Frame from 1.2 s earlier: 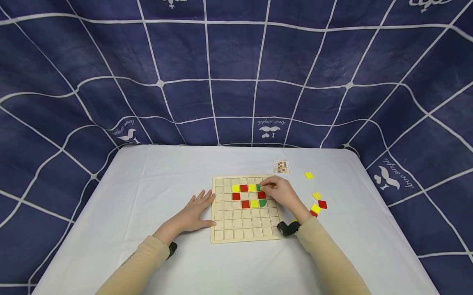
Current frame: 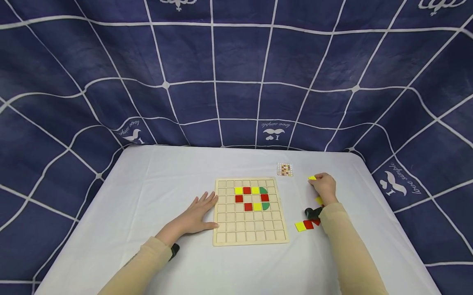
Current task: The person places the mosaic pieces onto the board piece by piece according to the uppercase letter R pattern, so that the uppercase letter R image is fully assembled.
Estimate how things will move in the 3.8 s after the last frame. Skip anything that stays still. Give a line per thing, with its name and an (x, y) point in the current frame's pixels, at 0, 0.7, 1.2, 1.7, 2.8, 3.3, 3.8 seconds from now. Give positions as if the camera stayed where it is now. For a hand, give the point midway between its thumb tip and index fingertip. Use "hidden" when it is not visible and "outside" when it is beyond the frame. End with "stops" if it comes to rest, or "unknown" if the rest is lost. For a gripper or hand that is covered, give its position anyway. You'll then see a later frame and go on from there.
yellow square mosaic tile: (313, 179) (292, 177) (254, 195) (239, 206) stops
right hand: (313, 181) (294, 177) (253, 194) (236, 206) (252, 200) (295, 210) (306, 225)

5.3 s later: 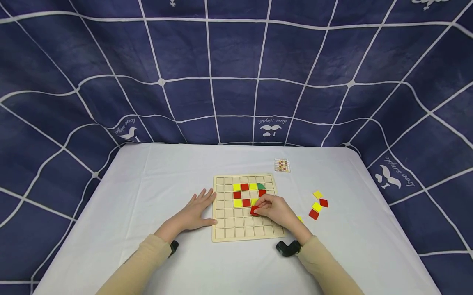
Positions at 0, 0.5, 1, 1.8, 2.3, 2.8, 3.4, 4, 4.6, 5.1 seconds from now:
red square mosaic tile: (255, 211) (239, 211) stops
yellow square mosaic tile: (300, 219) (300, 219) (300, 219) (300, 219) (300, 219) (298, 219) (292, 218) (259, 216) (239, 221) (239, 222)
right hand: (253, 212) (236, 213) (235, 214) (247, 207) (286, 209) (295, 224) (289, 222) (258, 219) (235, 223) (236, 223)

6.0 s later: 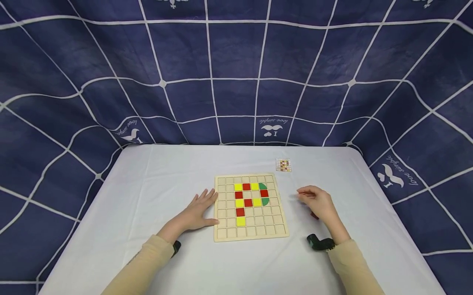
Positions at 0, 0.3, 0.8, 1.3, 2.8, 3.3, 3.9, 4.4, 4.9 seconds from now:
red square mosaic tile: (326, 202) (326, 202) (326, 202) (322, 200) (241, 231) stops
right hand: (297, 195) (321, 196) (325, 204) (321, 203) (237, 233) (242, 228) (305, 189) (320, 195) (318, 195)

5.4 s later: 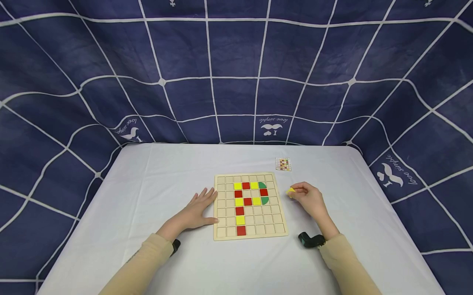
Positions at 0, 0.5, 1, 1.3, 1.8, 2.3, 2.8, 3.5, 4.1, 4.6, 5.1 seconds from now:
yellow square mosaic tile: (291, 191) (256, 203) (249, 210) stops
red square mosaic tile: (315, 213) (315, 213) (315, 213) (315, 213) (315, 213) (315, 210) (315, 211) (272, 206) (259, 218) stops
right hand: (289, 193) (254, 206) (245, 212) (246, 213) (275, 202) (308, 212) (309, 216) (270, 209) (255, 220) (255, 220) (279, 204)

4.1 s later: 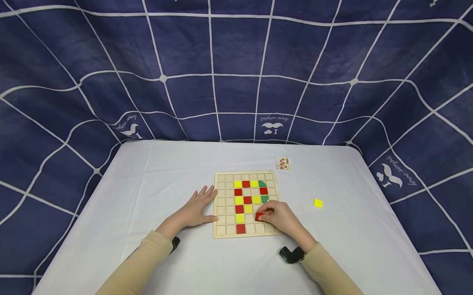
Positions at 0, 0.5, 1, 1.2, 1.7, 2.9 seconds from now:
right hand: (255, 219) (255, 219) (280, 203) (300, 197) (317, 205) unknown

